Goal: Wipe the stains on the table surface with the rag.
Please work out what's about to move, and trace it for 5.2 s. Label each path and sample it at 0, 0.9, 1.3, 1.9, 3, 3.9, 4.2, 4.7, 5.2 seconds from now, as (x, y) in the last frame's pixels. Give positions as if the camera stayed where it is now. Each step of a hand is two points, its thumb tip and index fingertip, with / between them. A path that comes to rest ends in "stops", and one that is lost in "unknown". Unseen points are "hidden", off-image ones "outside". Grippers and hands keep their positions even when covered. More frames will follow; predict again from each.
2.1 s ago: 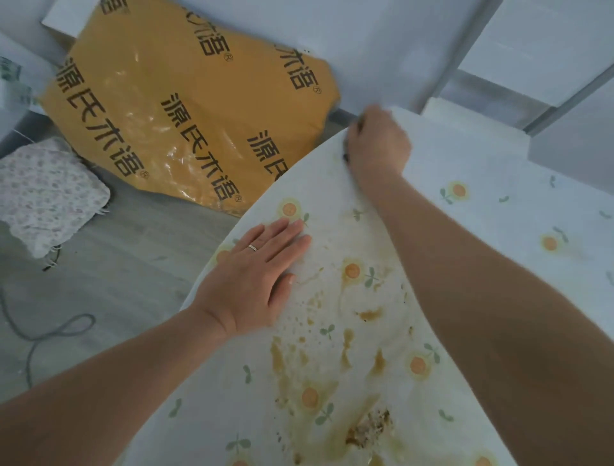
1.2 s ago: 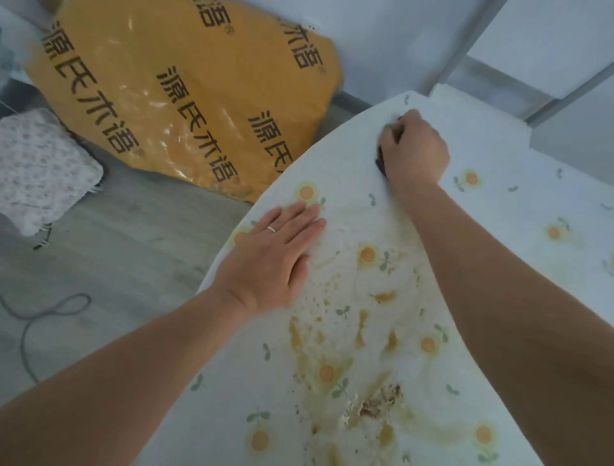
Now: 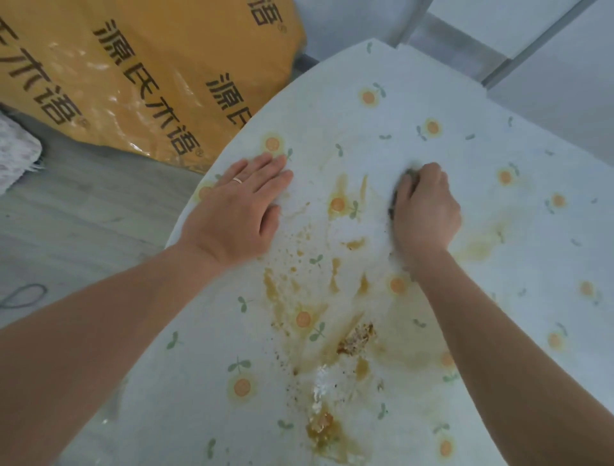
dark green rag: (404, 192) (351, 176) (350, 242) (325, 189) (269, 237) (439, 276) (349, 320) (246, 234) (212, 199)
left hand: (272, 202)/(284, 169) (270, 199)/(283, 168) (267, 199)/(270, 182) (265, 212)/(248, 229) (216, 306)/(204, 321) (216, 299)/(205, 318) (217, 300)/(203, 319) (221, 304)/(207, 317) (221, 314)/(206, 329)
right hand: (415, 175)/(418, 187) (356, 160)/(365, 168) (356, 231)/(362, 244) (315, 181)/(326, 188) (261, 225)/(280, 235) (452, 271)/(450, 283) (348, 311)/(359, 325) (249, 225)/(261, 233) (212, 186)/(224, 193)

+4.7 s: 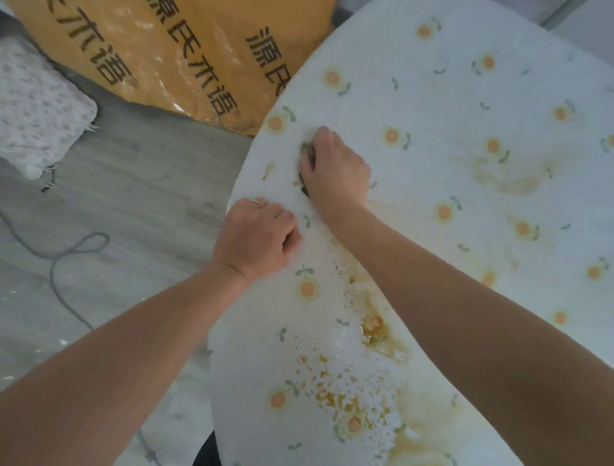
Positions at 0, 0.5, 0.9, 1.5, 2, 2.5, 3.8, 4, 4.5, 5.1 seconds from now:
dark green rag: (309, 160) (279, 127) (354, 131) (342, 126) (311, 174) (316, 203) (460, 265) (350, 297) (397, 333) (381, 349)
left hand: (286, 221)/(275, 231) (287, 228)/(275, 241) (285, 229)/(274, 244) (281, 230)/(268, 249) (251, 323)/(237, 338) (250, 324)/(238, 338) (267, 307)/(251, 325) (270, 305)/(254, 322) (270, 310)/(251, 323) (265, 311)/(249, 324)
right hand: (312, 151)/(321, 159) (280, 114)/(291, 121) (351, 121)/(364, 127) (339, 119)/(353, 124) (306, 163)/(321, 168) (307, 196)/(323, 201) (462, 260)/(468, 269) (350, 293)/(357, 305) (400, 331)/(404, 340) (382, 345)/(386, 360)

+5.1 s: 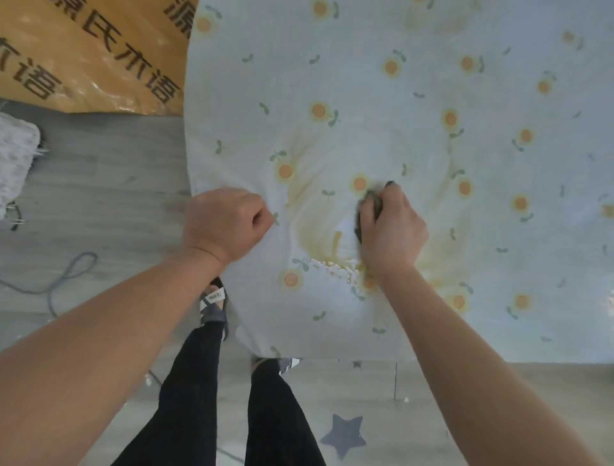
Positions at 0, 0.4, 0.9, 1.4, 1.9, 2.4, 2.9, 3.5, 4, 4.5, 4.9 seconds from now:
dark green rag: (372, 207) (378, 187) (396, 144) (366, 137) (359, 158) (307, 109) (380, 98) (450, 122) (482, 234) (389, 214) (375, 284)
right hand: (372, 203)/(380, 214) (378, 177)/(388, 191) (397, 132)/(403, 148) (368, 126)/(376, 141) (358, 146)/(365, 165) (306, 103)/(315, 111) (387, 89)/(393, 97) (455, 119)/(461, 125) (487, 231)/(495, 237) (391, 212)/(399, 213) (377, 283)/(380, 291)

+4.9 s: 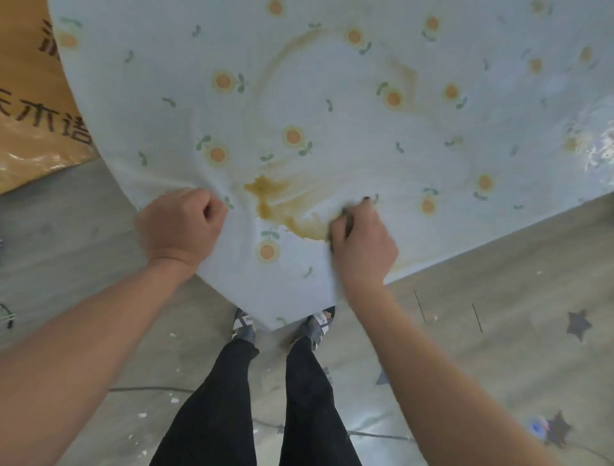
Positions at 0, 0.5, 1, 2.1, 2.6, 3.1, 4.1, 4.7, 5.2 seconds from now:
dark green rag: (347, 224) (441, 221) (333, 238) (317, 89) (402, 38) (307, 164) (247, 81) (244, 248) (250, 286)
left hand: (204, 202)/(196, 220) (205, 199)/(197, 218) (206, 200)/(198, 220) (203, 198)/(196, 222) (202, 200)/(197, 221) (204, 194)/(204, 218) (129, 258)/(134, 269) (191, 275)/(188, 284) (200, 258)/(190, 292)
right hand: (348, 222)/(354, 228) (445, 217)/(449, 227) (332, 232)/(338, 233) (316, 105)/(331, 75) (404, 38)/(415, 33) (318, 174)/(312, 141) (249, 91)/(250, 50) (254, 245)/(222, 236) (285, 289)/(247, 282)

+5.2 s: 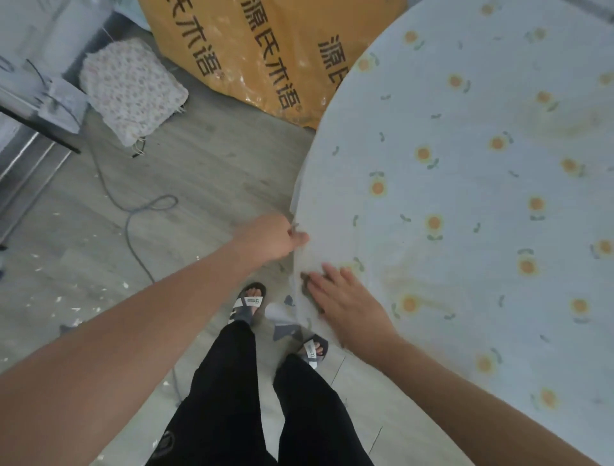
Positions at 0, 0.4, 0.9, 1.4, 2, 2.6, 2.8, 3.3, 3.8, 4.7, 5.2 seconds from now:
dark green rag: (309, 282) (425, 276) (365, 297) (435, 320) (381, 276) (435, 126) (385, 154) (591, 156) (381, 158) outside outside
left hand: (303, 233)/(278, 246) (300, 239)/(294, 238) (290, 256)/(316, 224) (281, 279)/(313, 227) (298, 257)/(302, 243) (323, 176)/(355, 127) (336, 162)/(351, 135) (334, 166)/(351, 123) (341, 152)/(352, 128) (446, 409)/(443, 391) outside
right hand: (328, 308)/(314, 277) (420, 285)/(435, 266) (368, 349)/(359, 308) (466, 347)/(481, 315) (373, 298)/(378, 265) (420, 145)/(442, 115) (382, 161)/(391, 138) (575, 150)/(582, 167) (386, 195)/(381, 182) outside outside

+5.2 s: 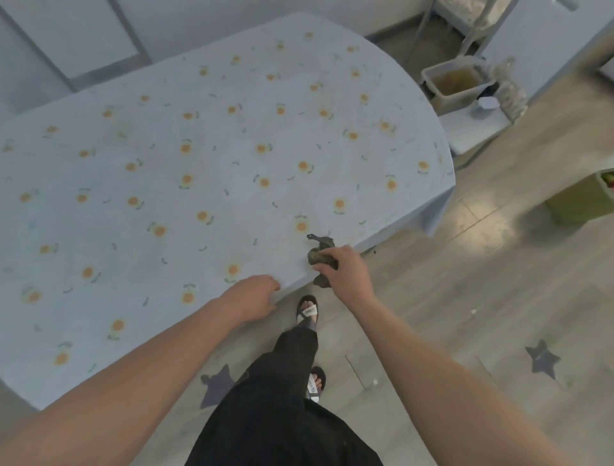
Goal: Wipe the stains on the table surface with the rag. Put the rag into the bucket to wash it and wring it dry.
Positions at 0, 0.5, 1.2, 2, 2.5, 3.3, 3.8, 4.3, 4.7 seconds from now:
dark green rag: (322, 257) (362, 214) (461, 154) (537, 20) outside (451, 88) (451, 96) (449, 97) (446, 100)
left hand: (273, 301)/(277, 285) (313, 239)/(309, 243) (388, 184)/(383, 187) (494, 46)/(482, 52) outside (453, 87)/(447, 88) (448, 82)/(439, 95) (445, 90)/(435, 95) (443, 90)/(441, 97)
right hand: (317, 262)/(320, 253) (365, 221)/(369, 217) (466, 152)/(469, 146) (554, 6)/(548, 2) outside (460, 81)/(453, 79) (462, 82)/(460, 86) (464, 88)/(457, 88) (458, 84)/(458, 89)

